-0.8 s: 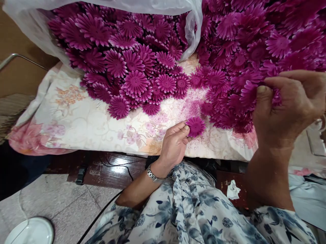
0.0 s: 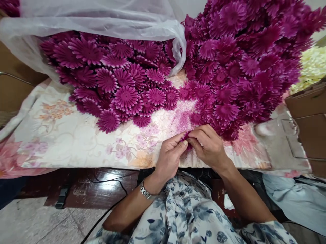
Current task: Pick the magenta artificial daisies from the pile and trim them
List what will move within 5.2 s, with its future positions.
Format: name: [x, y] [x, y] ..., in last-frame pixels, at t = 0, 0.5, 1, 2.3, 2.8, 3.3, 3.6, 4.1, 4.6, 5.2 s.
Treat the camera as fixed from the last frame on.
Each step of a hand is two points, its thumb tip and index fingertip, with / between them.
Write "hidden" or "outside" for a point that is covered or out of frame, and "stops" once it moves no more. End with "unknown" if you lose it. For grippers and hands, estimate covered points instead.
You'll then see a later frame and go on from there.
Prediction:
magenta fabric daisy layer: hidden hidden hidden hidden [241, 106] [235, 110] hidden hidden hidden hidden
left hand: [193, 140]/[194, 133] [186, 136]/[184, 137] [189, 134]/[189, 133] [191, 139]/[189, 141] [189, 138]/[185, 148] [192, 140]/[189, 150] [188, 138]/[185, 146] [198, 138]/[197, 143] [190, 138]/[191, 142] [194, 141]/[191, 148]
right hand: [190, 137]/[188, 139] [235, 105]/[235, 105] [247, 112]/[245, 104] [193, 139]/[194, 138] [237, 112]/[242, 101] [192, 139]/[191, 142] [232, 115]/[234, 112] [195, 139]/[196, 139] [244, 111]/[249, 104] [193, 138]/[194, 141]

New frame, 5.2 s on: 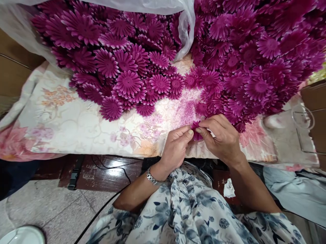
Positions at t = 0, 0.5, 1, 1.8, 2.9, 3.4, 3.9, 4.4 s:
stack of magenta daisy petals: [197, 131] [194, 128] [195, 131] [197, 128] [196, 129] [197, 131] [201, 131] [204, 125]
magenta fabric daisy layer: hidden [272, 74] [266, 86] hidden hidden hidden hidden hidden
left hand: [200, 130]/[196, 137] [195, 127]/[195, 132] [199, 130]/[200, 134] [198, 129]/[195, 138] [195, 129]/[195, 135] [195, 133]/[198, 133] [195, 135]/[196, 134] [192, 128]/[195, 123]
right hand: [198, 128]/[199, 131] [272, 88]/[289, 67] [199, 127]/[199, 129] [220, 117]/[224, 107] [255, 99]/[268, 77] [200, 130]/[198, 131] [197, 138]/[199, 131] [205, 123]/[205, 125]

